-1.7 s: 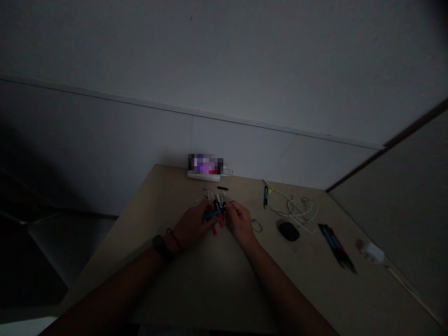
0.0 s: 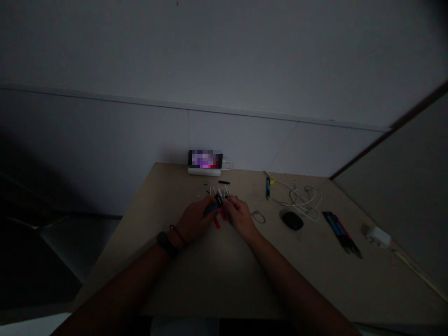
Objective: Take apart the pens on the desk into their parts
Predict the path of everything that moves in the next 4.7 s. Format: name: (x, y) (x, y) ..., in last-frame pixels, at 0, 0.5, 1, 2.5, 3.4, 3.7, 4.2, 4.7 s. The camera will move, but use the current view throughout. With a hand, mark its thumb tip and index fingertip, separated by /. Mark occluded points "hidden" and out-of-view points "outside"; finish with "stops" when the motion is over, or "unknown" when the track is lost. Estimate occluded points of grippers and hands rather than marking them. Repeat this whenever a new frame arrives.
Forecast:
short black pen part: hidden hidden hidden (225, 197) (226, 196) (228, 196) (242, 189) (251, 186)
left hand: (220, 210)/(217, 208) (217, 206)/(214, 217) (221, 212)/(218, 206) (215, 206)/(216, 212) (218, 206)/(214, 215) (217, 206)/(213, 217) (216, 205)/(209, 217) (215, 204)/(210, 216)
right hand: (223, 199)/(227, 213) (221, 200)/(225, 212) (222, 200)/(228, 212) (229, 196)/(228, 194) (226, 197)/(226, 197) (228, 197)/(228, 197) (241, 190)/(243, 189) (255, 185)/(250, 187)

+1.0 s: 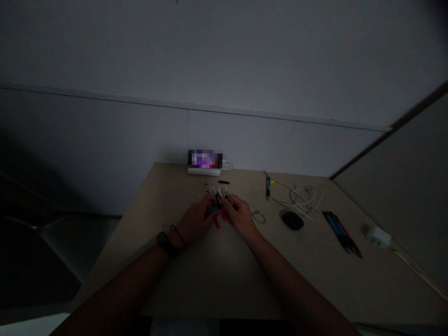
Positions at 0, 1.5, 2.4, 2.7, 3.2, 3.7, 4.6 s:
short black pen part: hidden (226, 196) (227, 196) (228, 196) (242, 189) (251, 186) (241, 192)
left hand: (221, 212)/(218, 206) (215, 206)/(216, 212) (218, 205)/(214, 215) (217, 206)/(213, 217) (216, 205)/(209, 217) stops
right hand: (222, 200)/(228, 212) (229, 196)/(228, 194) (226, 197)/(226, 197) (228, 197)/(228, 197) (241, 190)/(243, 189) (255, 185)/(250, 187) (236, 195)/(237, 195)

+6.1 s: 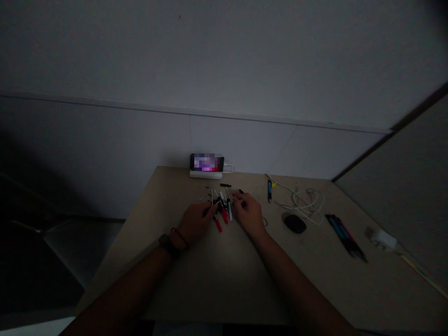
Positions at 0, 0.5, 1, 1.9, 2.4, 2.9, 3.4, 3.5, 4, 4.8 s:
blue pen with dark grip: (208, 210) (207, 210) (210, 213) (204, 210) (212, 211) (221, 204) (219, 202) stops
left hand: (218, 207)/(212, 219) (217, 207)/(212, 219) (220, 211)/(217, 220) (201, 193)/(215, 206) (212, 201)/(223, 202) (215, 201)/(213, 199) (211, 196)/(210, 193) (210, 195)/(209, 192) (207, 192)/(208, 193) (207, 197)/(206, 207)
right hand: (235, 198)/(230, 196) (230, 199)/(226, 204) (221, 205)/(220, 213) (232, 198)/(228, 200) (213, 217)/(210, 214) (230, 199)/(230, 202) (225, 203)/(225, 204) (225, 203)/(224, 205) (225, 203)/(224, 206) (231, 198)/(229, 201)

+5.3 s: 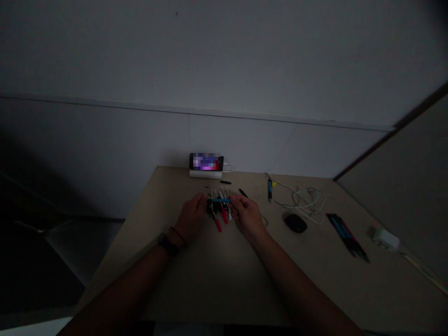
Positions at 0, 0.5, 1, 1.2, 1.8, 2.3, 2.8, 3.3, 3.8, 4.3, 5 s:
blue pen with dark grip: (220, 200) (221, 200) (223, 201) (221, 201) (215, 199) (206, 197) (211, 203) (203, 206) hidden hidden hidden
blue pen with dark grip: (270, 190) (270, 190) (270, 190) (270, 190) (270, 190) (270, 190) (270, 190) (270, 190) (271, 191) (260, 176) (189, 196)
left hand: (208, 197)/(204, 210) (207, 198)/(205, 209) (208, 199)/(205, 211) (205, 197)/(204, 208) (210, 200)/(209, 202) (204, 200)/(203, 198) (208, 206)/(210, 206) (209, 204)/(210, 206) (209, 204)/(209, 206) (207, 201)/(207, 199) (214, 207)/(215, 188)
right hand: (231, 198)/(229, 201) (233, 196)/(230, 203) (234, 195)/(233, 208) (229, 197)/(228, 203) (229, 198)/(227, 197) (227, 202)/(223, 202) (234, 197)/(230, 200) (249, 197)/(262, 187) (249, 197)/(255, 194) (249, 192)/(258, 178) (223, 206)/(222, 204)

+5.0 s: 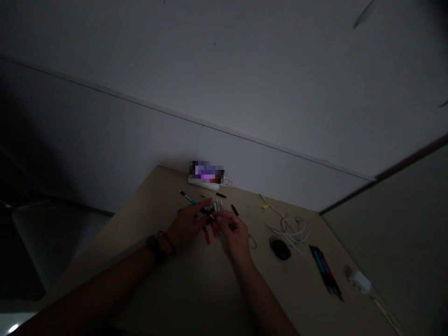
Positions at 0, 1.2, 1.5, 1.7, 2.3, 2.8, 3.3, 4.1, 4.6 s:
blue pen with dark grip: (193, 203) (202, 204) (209, 210) (211, 210) (214, 210) (214, 209) (212, 209) (201, 201) (209, 206)
left hand: (207, 218)/(212, 199) (213, 220)/(216, 215) (212, 218)/(211, 216) (211, 218)/(210, 217) (211, 215)/(208, 215) (211, 216)/(209, 215) (210, 214)/(208, 214) (203, 204)/(200, 203) (209, 213)/(208, 211)
right hand: (217, 218)/(217, 216) (222, 213)/(218, 232) (222, 212)/(219, 233) (222, 213)/(218, 232) (220, 214)/(217, 233) (219, 213)/(216, 231) (217, 215)/(216, 225) (227, 212)/(226, 214) (215, 215)/(217, 226)

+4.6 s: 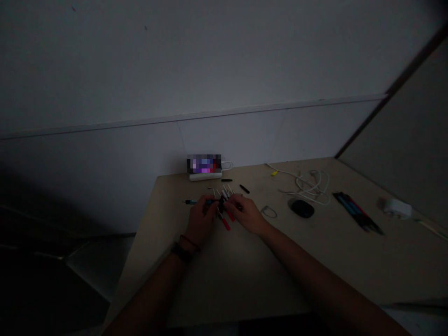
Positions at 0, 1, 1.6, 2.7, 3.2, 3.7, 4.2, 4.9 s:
blue pen with dark grip: (203, 202) (224, 198) (226, 203) (227, 204) (227, 205) (229, 200) (223, 208) (225, 206)
left hand: (218, 203)/(216, 202) (211, 197)/(209, 196) (223, 210)/(220, 207) (217, 204)/(216, 218) (216, 202)/(216, 223) (215, 199)/(218, 212) (227, 213)/(222, 207) (224, 208)/(222, 222)
right hand: (224, 203)/(230, 212) (237, 191)/(239, 210) (240, 188)/(246, 207) (234, 192)/(244, 210) (237, 193)/(244, 211) (242, 190)/(247, 207) (235, 194)/(242, 212) (230, 200)/(235, 206)

